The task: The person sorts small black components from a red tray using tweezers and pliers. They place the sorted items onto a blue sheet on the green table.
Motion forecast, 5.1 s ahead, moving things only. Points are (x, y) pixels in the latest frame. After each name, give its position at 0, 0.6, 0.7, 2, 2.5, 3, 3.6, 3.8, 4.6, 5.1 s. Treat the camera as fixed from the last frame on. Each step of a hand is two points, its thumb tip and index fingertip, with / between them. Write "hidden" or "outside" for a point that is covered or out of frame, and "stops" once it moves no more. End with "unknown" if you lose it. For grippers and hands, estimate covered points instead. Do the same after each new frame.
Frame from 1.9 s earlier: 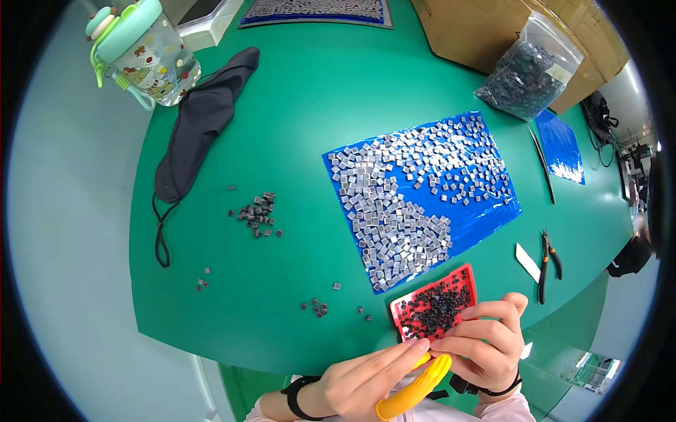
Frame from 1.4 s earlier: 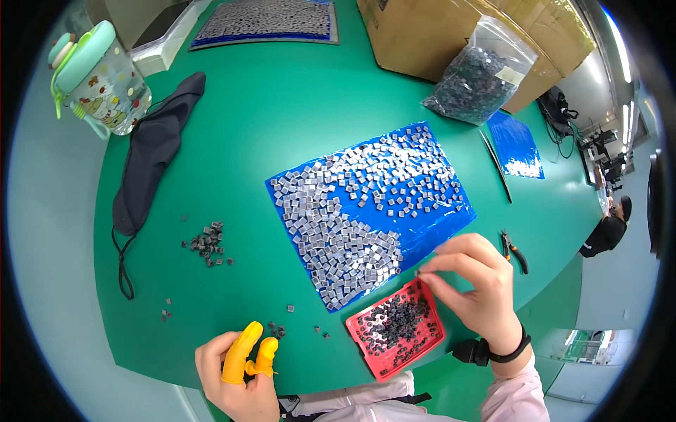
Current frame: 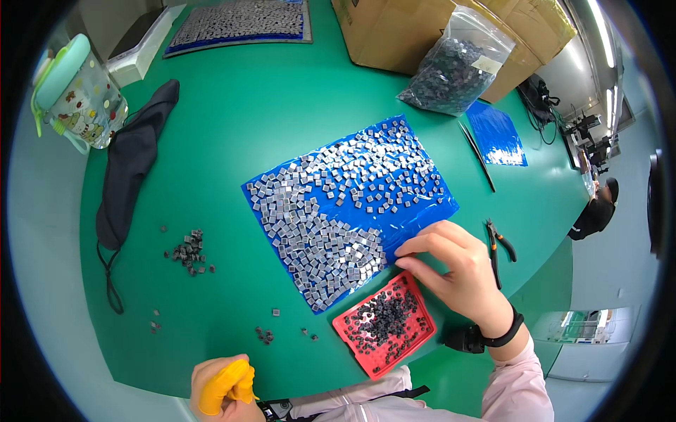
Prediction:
pliers with black and orange handles: (496, 243) (496, 243) (496, 243) (428, 373) (426, 373) (426, 363) stops
small dark square component: hidden (378, 370) (378, 370) (385, 384) (394, 381) (389, 375) (386, 381) (387, 383) (381, 391) (388, 388)
left hand: (250, 365)/(239, 360) (365, 377)/(364, 368) (370, 376)/(367, 366) (378, 385)/(367, 378) (374, 384)/(374, 372) (383, 372)/(395, 361) (383, 382)/(378, 371) (383, 377)/(372, 378) (368, 386)/(374, 373) (395, 393)/(386, 380)
right hand: (406, 263)/(411, 251) (489, 273)/(505, 239) (489, 272)/(503, 238) (411, 383)/(428, 345) (410, 379)/(429, 345) (409, 373)/(423, 341) (408, 378)/(417, 346) (406, 383)/(418, 348) stops

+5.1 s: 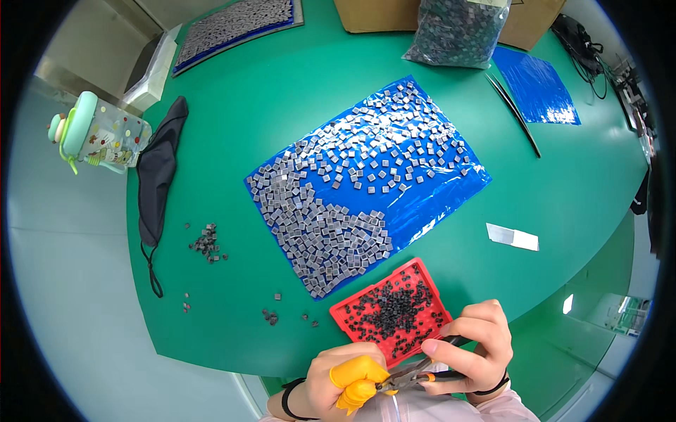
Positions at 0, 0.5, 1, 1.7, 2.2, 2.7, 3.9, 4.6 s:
pliers with black and orange handles: (423, 371) (426, 371) (431, 370) (430, 368) (444, 351) (437, 333) (549, 229) (549, 229)
flat blade with taped handle: (512, 237) (512, 237) (512, 237) (512, 237) (512, 237) (512, 237) (506, 233) (430, 352)
small dark square component: (379, 386) (387, 387) (386, 383) (386, 380) (375, 383) (393, 365) (388, 366) (396, 371)
left hand: (380, 394)/(385, 376) (370, 380)/(366, 369) (383, 388)/(383, 364) (371, 367)/(363, 361) (369, 389)/(373, 371) (386, 364)/(383, 348) (373, 364)/(359, 338) (359, 376)/(365, 349)
right hand: (409, 383)/(423, 348) (408, 382)/(424, 343) (418, 380)/(433, 346) (413, 378)/(428, 339) (435, 355)/(448, 319) (439, 340)/(440, 310) (527, 252)/(523, 233) (433, 352)/(451, 346)

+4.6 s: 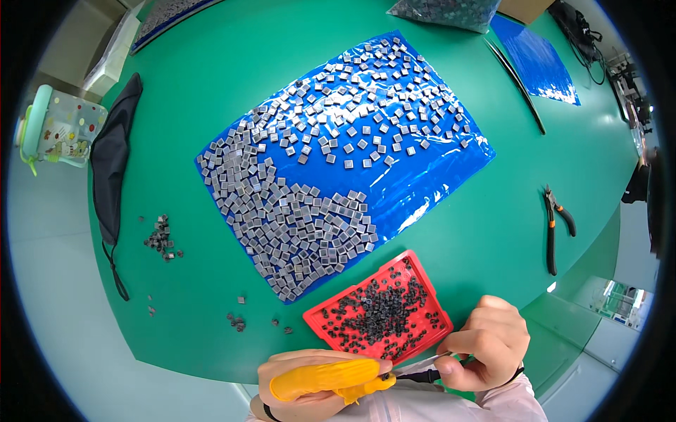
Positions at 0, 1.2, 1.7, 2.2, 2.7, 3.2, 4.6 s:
flat blade with taped handle: (425, 364) (420, 361) (419, 368) (430, 374) (417, 385) (396, 383) (390, 386)
small dark square component: (384, 377) (387, 377) (384, 383) (378, 386) (354, 396) (358, 396) (360, 394)
left hand: (343, 384)/(348, 352) (365, 379)/(364, 366) (370, 386)/(361, 370) (348, 396)/(353, 375) (323, 369)/(331, 373) (323, 365)/(337, 370) (329, 397)/(336, 376)
right hand: (426, 358)/(446, 349) (424, 359)/(432, 356) (421, 366)/(426, 363) (429, 366)/(439, 366) (416, 373)/(429, 365) (399, 376)/(411, 365) (399, 381)/(398, 374)

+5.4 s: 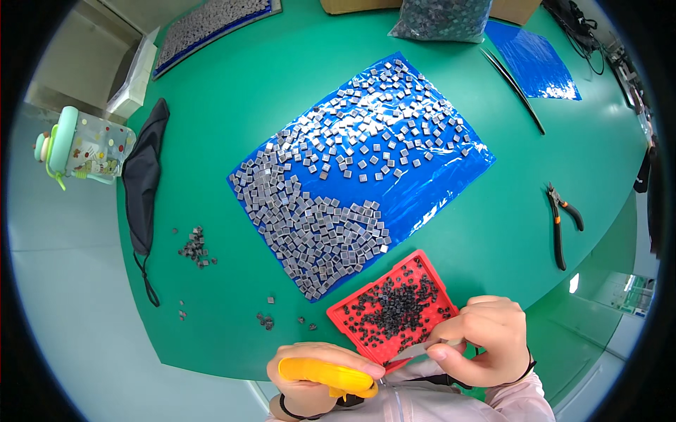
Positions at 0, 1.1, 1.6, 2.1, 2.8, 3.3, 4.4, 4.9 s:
flat blade with taped handle: (418, 349) (427, 347) (417, 355) (416, 362) (415, 360) (411, 366) (412, 367) (475, 280)
small dark square component: (375, 384) (376, 367) (367, 379) (374, 376) (379, 375) (380, 375) (355, 381) (322, 389)
left hand: (340, 382)/(353, 374) (366, 360)/(366, 345) (359, 368)/(355, 365) (349, 365)/(350, 352) (347, 368)/(330, 343) (358, 373)/(329, 346) (318, 364)/(339, 366) (323, 386)/(293, 364)
right hand: (427, 349)/(432, 344) (435, 343)/(443, 337) (427, 348)/(435, 344) (421, 357)/(428, 350) (424, 353)/(426, 345) (421, 361)/(421, 354) (420, 361)/(425, 359) (486, 286)/(489, 283)

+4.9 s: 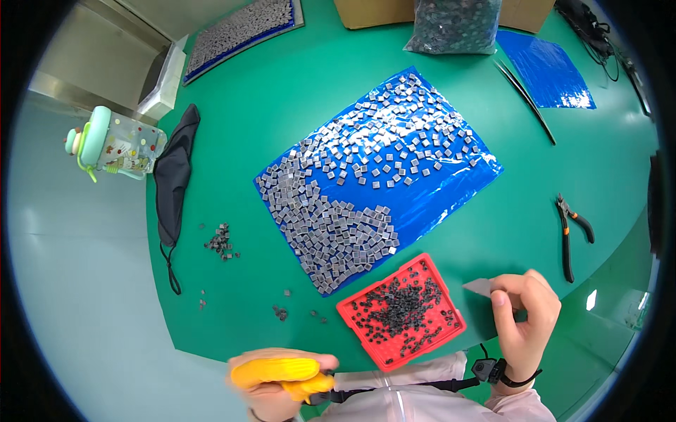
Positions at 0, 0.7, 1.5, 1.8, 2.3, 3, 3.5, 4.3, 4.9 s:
flat blade with taped handle: (482, 286) (492, 291) (493, 294) (493, 296) (493, 294) (481, 328) (467, 312) (462, 297) (482, 272)
small dark square component: (327, 372) (394, 246) hidden hidden hidden hidden hidden hidden hidden
left hand: (329, 371)/(304, 345) (368, 253)/(384, 230) (327, 221)/(359, 186) (326, 226)/(360, 190) (330, 222)/(359, 192) (393, 342)/(399, 313) (381, 340)/(383, 315) (287, 333)/(273, 319) (297, 337)/(281, 330)
right hand: (491, 292)/(494, 289) (493, 294)/(497, 291) (492, 298)/(496, 295) (492, 299)/(495, 295) (491, 299)/(495, 295) (465, 338)/(479, 321) (463, 316)/(477, 308) (479, 294)/(487, 293) (514, 269)/(535, 240)

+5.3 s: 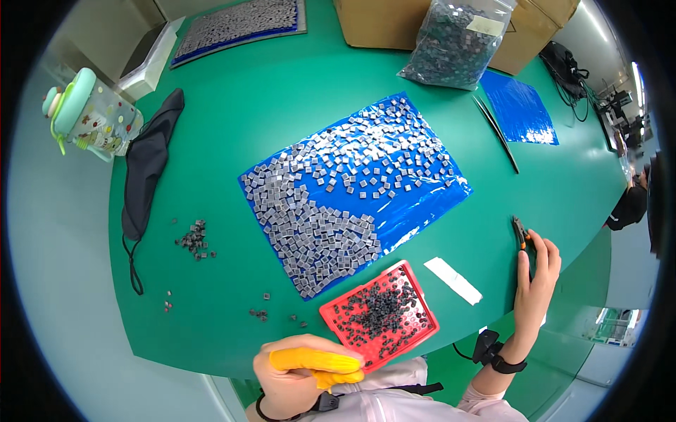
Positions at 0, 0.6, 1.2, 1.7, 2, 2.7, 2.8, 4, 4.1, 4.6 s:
pliers with black and orange handles: (525, 242) (414, 360) (415, 360) (415, 358) (423, 360) (403, 368) (405, 365) (427, 328) (429, 322) (480, 287)
small dark square component: (361, 368) (370, 370) (371, 368) (374, 366) (381, 370) (356, 373) (363, 370) (347, 375) hidden hidden
left hand: (355, 368)/(350, 359) (342, 370)/(330, 349) (343, 370)/(333, 348) (347, 366)/(339, 347) (366, 362)/(358, 338) (350, 370)/(357, 359) (353, 367)/(361, 355) (346, 367)/(347, 354) (335, 368)/(334, 354) (250, 257)/(251, 232)
right hand: (526, 255)/(534, 235) (405, 370)/(419, 338) (406, 369)/(420, 337) (408, 365)/(420, 335) (416, 362)/(432, 337) (402, 366)/(410, 344) (406, 364)/(417, 342) (435, 340)/(443, 311) (438, 337)/(444, 306) (473, 302)/(490, 271)

